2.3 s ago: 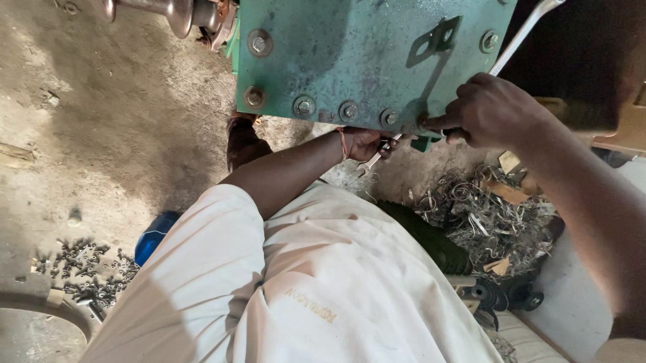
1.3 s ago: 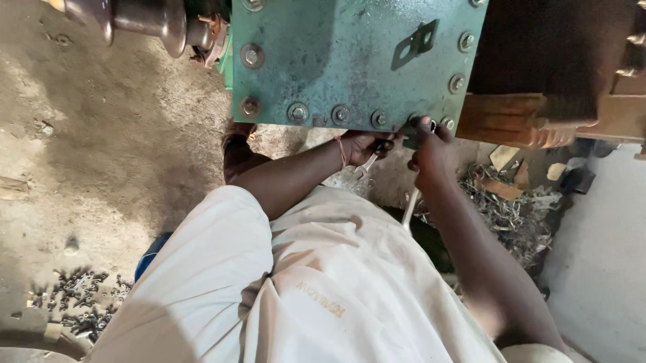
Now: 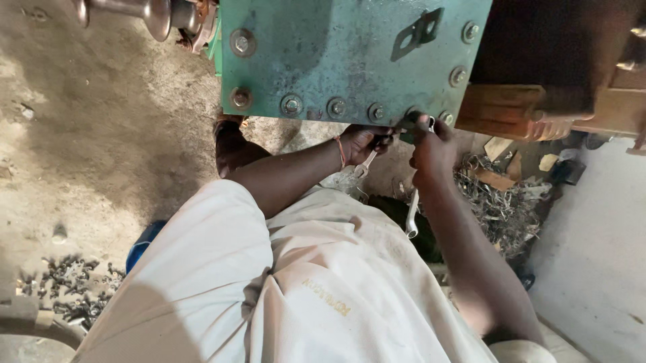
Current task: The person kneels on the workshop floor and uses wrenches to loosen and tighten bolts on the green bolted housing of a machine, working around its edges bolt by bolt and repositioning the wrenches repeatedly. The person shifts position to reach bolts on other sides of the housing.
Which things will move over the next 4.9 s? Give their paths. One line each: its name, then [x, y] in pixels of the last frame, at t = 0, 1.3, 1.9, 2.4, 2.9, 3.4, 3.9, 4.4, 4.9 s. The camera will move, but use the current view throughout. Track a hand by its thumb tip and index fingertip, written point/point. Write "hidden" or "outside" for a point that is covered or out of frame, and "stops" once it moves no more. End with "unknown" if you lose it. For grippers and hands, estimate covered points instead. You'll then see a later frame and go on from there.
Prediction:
long offset ring wrench with socket: [417, 190] [499, 114] [481, 122] [511, 106] [415, 187] [483, 149] [499, 80] [408, 180] [475, 144]
small combination wrench: [371, 156] [367, 153] [376, 156] [372, 153] [382, 161] [379, 157] [377, 156] [388, 162] [382, 159]
right hand: [421, 119]/[418, 122] [436, 131]/[426, 114] [475, 123]/[480, 115] [437, 123]/[430, 105] [428, 112]/[434, 114] [434, 129]/[436, 117] [442, 124]/[423, 114] [422, 121]/[426, 130] [432, 127]/[432, 115]

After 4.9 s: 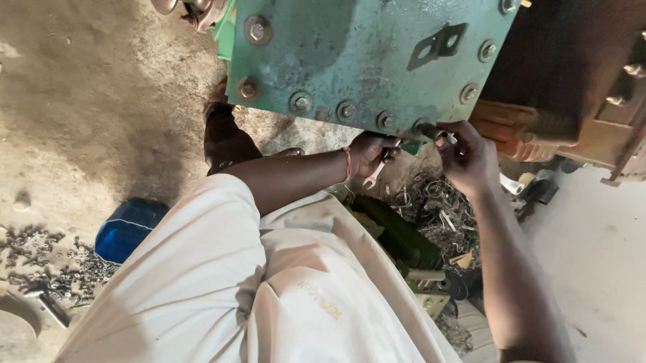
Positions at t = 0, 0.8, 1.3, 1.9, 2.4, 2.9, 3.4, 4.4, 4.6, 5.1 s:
long offset ring wrench with socket: [479, 163] [503, 141] [428, 204] [419, 197] [502, 148] [506, 96] [507, 99] [508, 126] [494, 161] [423, 192]
small combination wrench: [382, 164] [375, 164] [378, 171] [404, 158] [350, 150] [356, 150] [364, 158] [369, 165] [367, 167] [382, 173]
left hand: [404, 137]/[408, 138] [405, 126]/[409, 133] [402, 130]/[407, 136] [415, 158]/[412, 153] [380, 125]/[383, 137] [385, 112]/[395, 129] [390, 124]/[398, 133] [403, 134]/[401, 144] [406, 140]/[406, 150] [405, 137]/[402, 142]
right hand: [439, 140]/[441, 129] [441, 142]/[437, 129] [432, 133]/[436, 135] [435, 128]/[435, 134] [440, 143]/[434, 125] [449, 144]/[420, 130] [452, 144]/[425, 131] [450, 145]/[429, 127] [443, 147]/[436, 131] [455, 135]/[449, 136]

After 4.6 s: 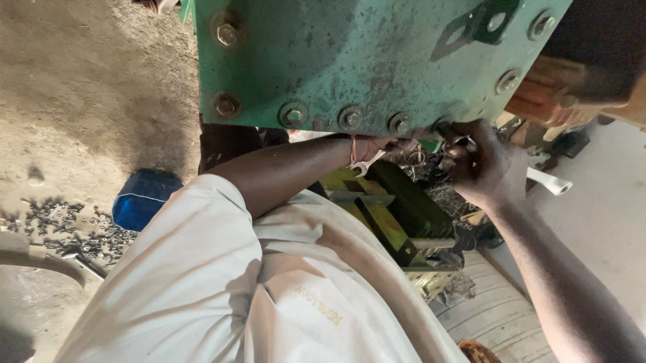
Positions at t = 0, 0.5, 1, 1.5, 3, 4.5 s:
long offset ring wrench with socket: [527, 173] [437, 216] [551, 145] [434, 214] [414, 196] [529, 172]
small combination wrench: [376, 157] [393, 166] [377, 154] [392, 165] [384, 157] [374, 142]
left hand: [422, 127]/[421, 139] [421, 125]/[417, 131] [421, 119]/[419, 123] [427, 123]/[426, 135] [421, 116]/[424, 121] [416, 103]/[411, 111]
right hand: [465, 149]/[458, 129] [482, 151]/[474, 150] [479, 152]/[457, 123] [458, 134]/[452, 124] [463, 127]/[445, 125] [454, 135]/[453, 107]

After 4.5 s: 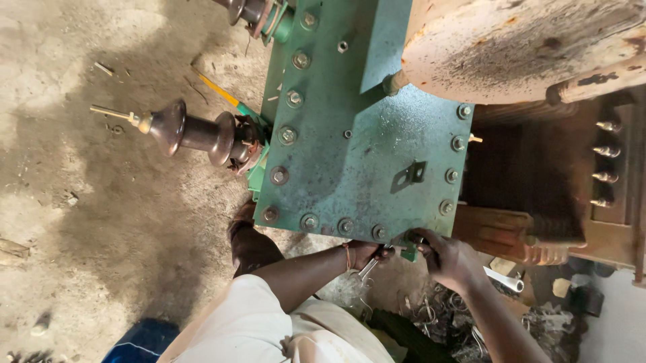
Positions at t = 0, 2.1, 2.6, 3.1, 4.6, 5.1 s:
long offset ring wrench with socket: [482, 270] hidden hidden [465, 298] [482, 226] [472, 227]

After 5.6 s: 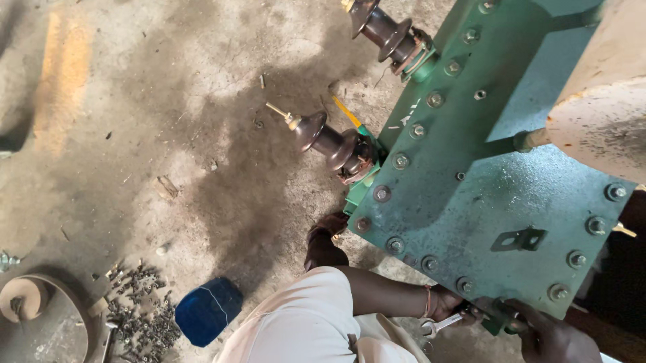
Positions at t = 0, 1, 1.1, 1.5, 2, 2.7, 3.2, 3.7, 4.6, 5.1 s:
long offset ring wrench with socket: [603, 357] outside [512, 322] outside [623, 346] outside outside [620, 343] outside [607, 308]
small combination wrench: [448, 321] [451, 330] [452, 330] [451, 331] [453, 335] [456, 346] [461, 342] [460, 344] stops
left hand: [490, 295]/[486, 299] [488, 301]/[490, 308] [490, 298]/[492, 305] [494, 307]/[500, 316] [491, 305]/[490, 309] [487, 312]/[488, 316] [494, 313]/[496, 313] [493, 314]/[492, 309] [497, 319]/[498, 317] [498, 318]/[497, 318]
right hand: [520, 328]/[514, 302] [515, 317]/[501, 319] [521, 321]/[510, 309] [545, 358]/[536, 325] [529, 341]/[518, 321] [518, 315]/[521, 312] [530, 343]/[534, 326] [536, 338]/[518, 316] [535, 350]/[522, 321] [537, 351]/[511, 320]

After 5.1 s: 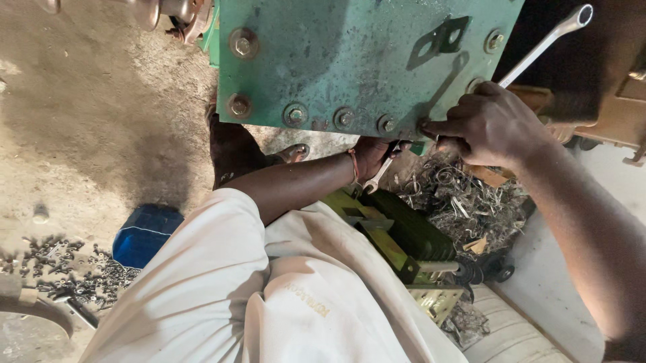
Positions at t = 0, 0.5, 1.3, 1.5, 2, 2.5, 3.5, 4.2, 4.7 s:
long offset ring wrench with socket: [510, 77] [411, 193] [519, 98] [519, 91] [515, 89] [414, 199] [508, 65] [482, 164] [469, 172]
right hand: [447, 147]/[422, 128] [451, 131]/[435, 131] [455, 149]/[428, 126] [458, 152]/[427, 131] [449, 138]/[428, 128] [453, 137]/[444, 141] [443, 145]/[428, 130] [447, 123]/[443, 128] [477, 147]/[456, 147]

